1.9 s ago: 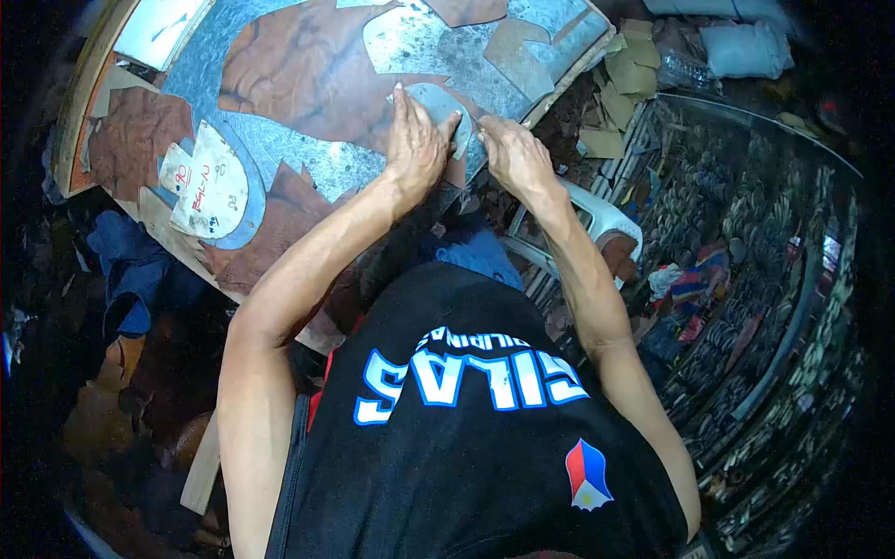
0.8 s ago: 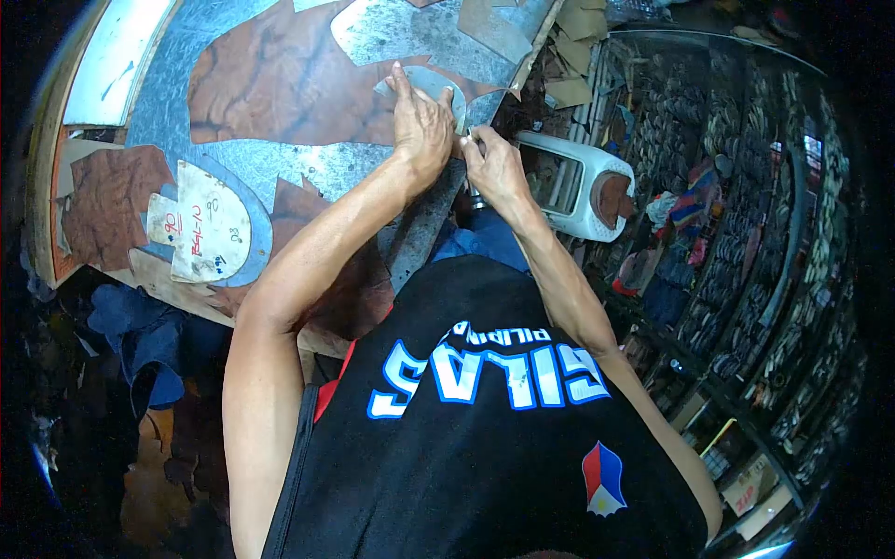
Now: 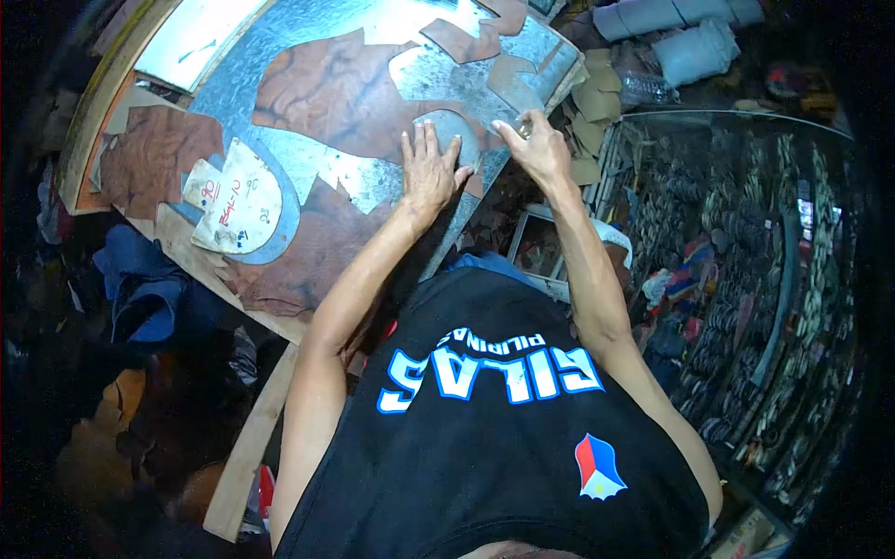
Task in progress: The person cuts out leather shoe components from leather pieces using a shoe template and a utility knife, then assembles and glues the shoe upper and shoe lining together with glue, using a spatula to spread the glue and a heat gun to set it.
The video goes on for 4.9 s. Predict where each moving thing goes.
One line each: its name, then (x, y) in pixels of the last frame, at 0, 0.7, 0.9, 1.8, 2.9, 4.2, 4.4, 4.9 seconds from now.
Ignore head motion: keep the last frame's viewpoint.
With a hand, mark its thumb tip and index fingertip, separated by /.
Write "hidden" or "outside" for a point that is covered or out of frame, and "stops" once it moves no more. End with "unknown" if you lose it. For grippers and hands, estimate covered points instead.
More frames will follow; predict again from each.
utility knife with brass collar: (523, 127) (474, 141) (479, 139) (481, 82) outside (532, 82) stops
rounded grey shoe template: (454, 137) (445, 133) (449, 136) (409, 157) outside stops
large brown leather sheet: (336, 98) (336, 98) (336, 98) (336, 98) (336, 96) (351, 112) stops
left hand: (468, 169)/(456, 136) (467, 167)/(444, 127) (473, 165)/(439, 124) (446, 169)/(424, 160) (444, 145)/(398, 140) (489, 213)/(480, 198) (494, 186)/(474, 170) (438, 171)/(399, 164)
right hand: (501, 127)/(519, 126) (469, 146)/(470, 120) (475, 144)/(474, 116) (474, 97)/(464, 99) outside (527, 99)/(514, 59) stops

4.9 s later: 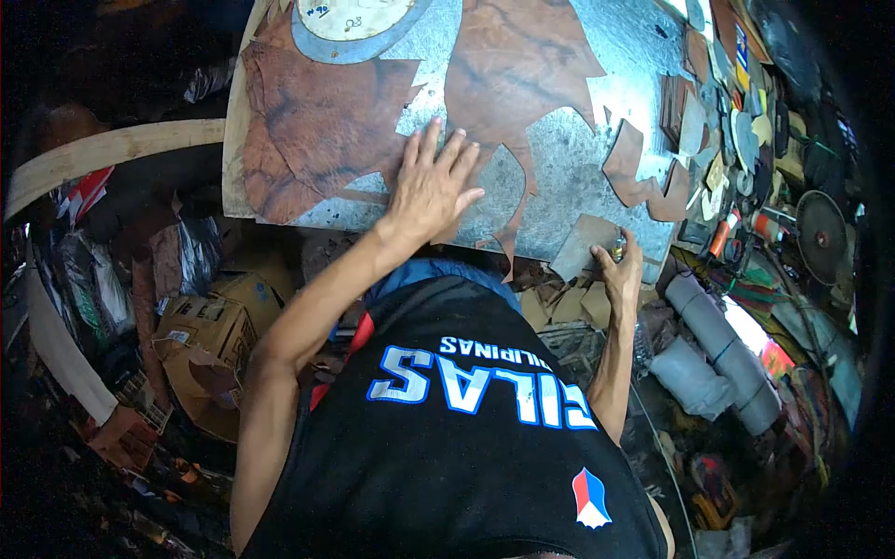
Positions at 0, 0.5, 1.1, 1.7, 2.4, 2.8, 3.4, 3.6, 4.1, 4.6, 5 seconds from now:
large brown leather sheet: (506, 73) (515, 58) (510, 52) (504, 67) (488, 112) (486, 101) (472, 125) (471, 124) (488, 121) (497, 116) (499, 122)
left hand: (481, 192)/(472, 146) (489, 193)/(484, 145) (455, 94)/(436, 74) (480, 117)/(477, 104) (440, 156)/(423, 117) (436, 156)/(423, 112) (397, 180)/(393, 135) (398, 182)/(393, 136) (423, 179)/(414, 135) (436, 164)/(425, 121) (439, 206)/(422, 149)

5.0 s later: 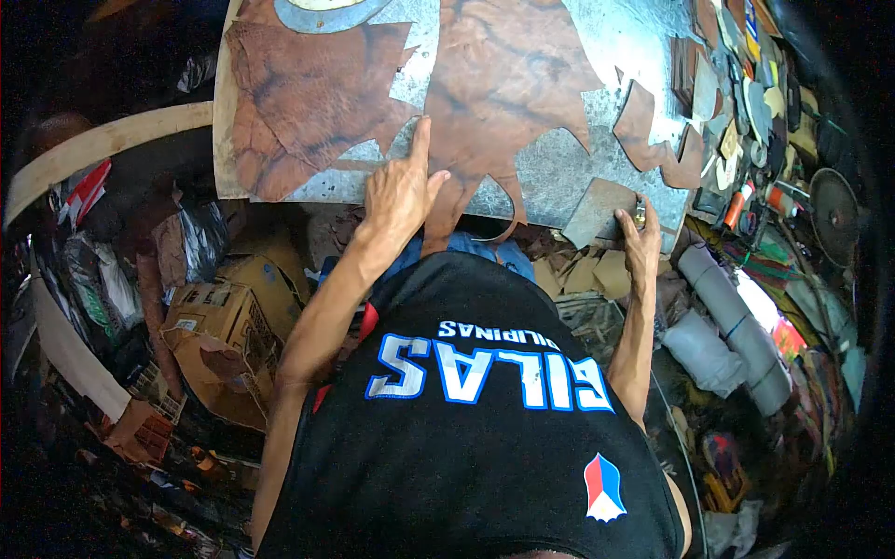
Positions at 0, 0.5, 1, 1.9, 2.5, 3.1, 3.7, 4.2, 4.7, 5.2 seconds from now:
utility knife with brass collar: (639, 215) (694, 212) (635, 232) (645, 160) (667, 127) (668, 128) (665, 130) (647, 157) (541, 203) (589, 145)
large brown leather sheet: (501, 84) (502, 84) (499, 78) (509, 68) stops
L-shaped grey shoe template: (597, 211) (631, 144) (587, 157) (459, 196) (453, 200) (448, 204) (446, 209) (449, 194) (454, 184) (514, 113)
left hand: (440, 172)/(418, 113) (448, 186)/(450, 157) (472, 202)/(476, 166) (434, 200)/(435, 182) (422, 207)/(422, 189) (417, 212)/(418, 193) (414, 218)/(415, 198) (415, 201)/(415, 184) (399, 213)/(398, 199) (426, 237)/(423, 224)
right hand: (621, 209)/(638, 196) (666, 192)/(675, 192) (620, 214)/(625, 207) (624, 152)/(649, 138) (653, 118)/(669, 118) (653, 117)/(661, 118) (651, 121)/(649, 126) (627, 143)/(624, 148) (513, 202)/(511, 194) (568, 129)/(568, 118)

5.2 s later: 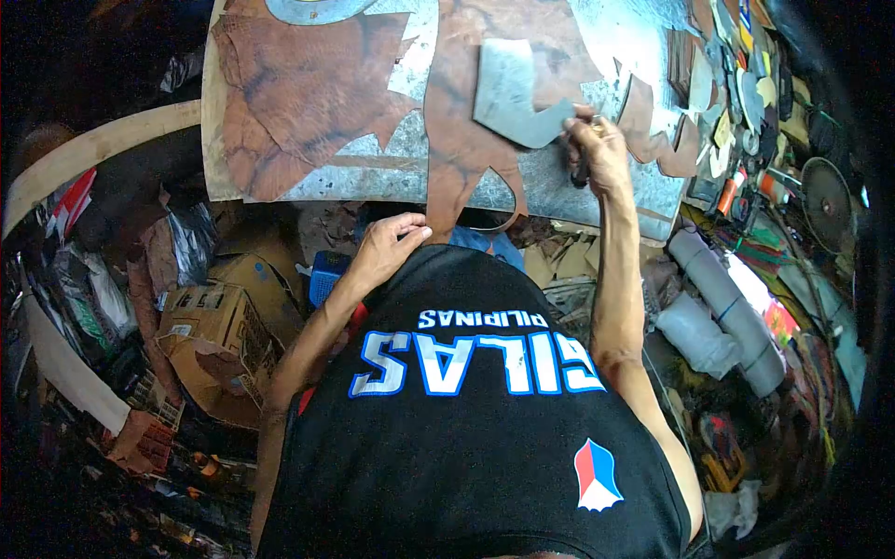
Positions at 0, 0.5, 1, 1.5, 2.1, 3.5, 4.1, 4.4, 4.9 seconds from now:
utility knife with brass collar: (590, 137) (544, 134) (538, 152) (546, 159) (545, 154) (628, 208) (460, 103) (444, 88) (442, 87)
L-shaped grey shoe template: (515, 105) (474, 119) (472, 115) (478, 119) (478, 111) (486, 117) (480, 122) (477, 125) (471, 129)
left hand: (427, 231)/(423, 218) (443, 132)/(445, 89) (440, 138)/(441, 93) (437, 128)/(445, 84) (436, 125)/(445, 81) (436, 121)/(446, 81) (504, 102)/(478, 84) (498, 99)/(474, 80) (488, 113)/(467, 89)
right hand: (569, 121)/(568, 109) (523, 132)/(534, 121) (525, 149)/(530, 124) (538, 162)/(531, 130) (526, 161)/(520, 131) (626, 209)/(626, 180) (461, 114)/(463, 96) (445, 102)/(447, 84) (441, 106)/(443, 83)

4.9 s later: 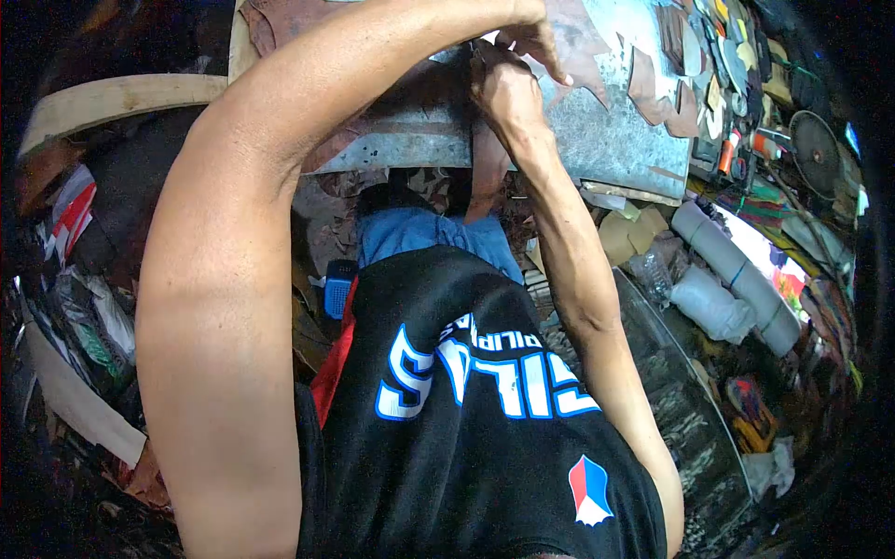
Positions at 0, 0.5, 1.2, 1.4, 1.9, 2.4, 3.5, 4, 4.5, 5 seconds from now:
utility knife with brass collar: (477, 59) (479, 87) (480, 127) (481, 126) (488, 110) (525, 124) (550, 114) (550, 113) (556, 97) (552, 42)
left hand: (525, 78)/(499, 61) (515, 88)/(493, 67) (520, 94)/(498, 65) (481, 81)/(484, 63) (476, 90)/(492, 58) (471, 94)/(487, 63) (480, 86)/(484, 64) (510, 102)/(487, 59) (513, 104)/(487, 62) (517, 105)/(487, 67)
right hand: (478, 76)/(477, 56) (481, 100)/(487, 95) (482, 137)/(487, 121) (483, 138)/(488, 121) (513, 122)/(495, 105) (548, 131)/(532, 117) (567, 114)/(551, 108) (568, 108)/(549, 104) (570, 92)/(557, 91) (559, 52)/(543, 41)

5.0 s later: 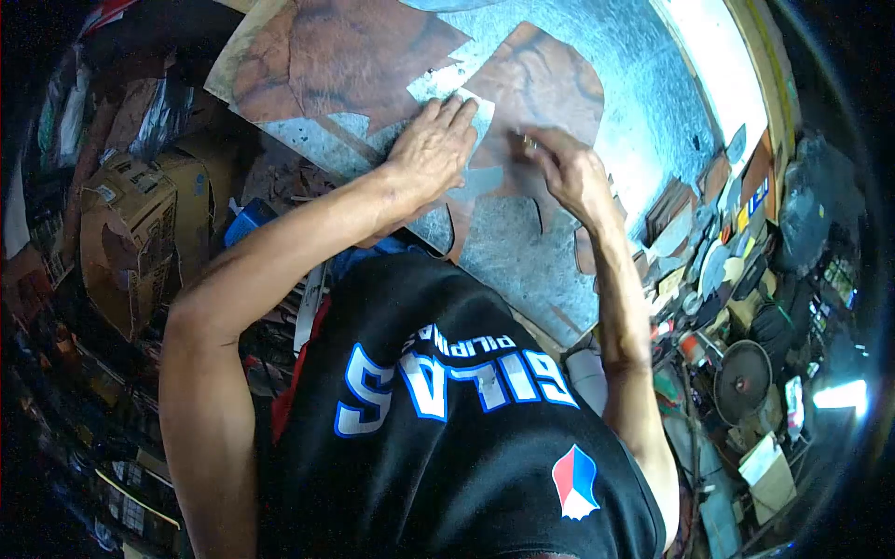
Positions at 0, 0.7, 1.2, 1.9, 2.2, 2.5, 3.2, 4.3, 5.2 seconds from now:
utility knife with brass collar: (527, 143) (483, 104) (490, 105) (523, 116) (525, 114) (515, 134) (498, 125) (472, 174) (489, 174)
right hand: (526, 155)/(520, 137) (495, 111)/(489, 95) (505, 115)/(496, 96) (533, 123)/(520, 104) (536, 119)/(527, 101) (516, 147)/(523, 126) (499, 141)/(505, 125) (468, 187)/(479, 175) (513, 183)/(500, 169)

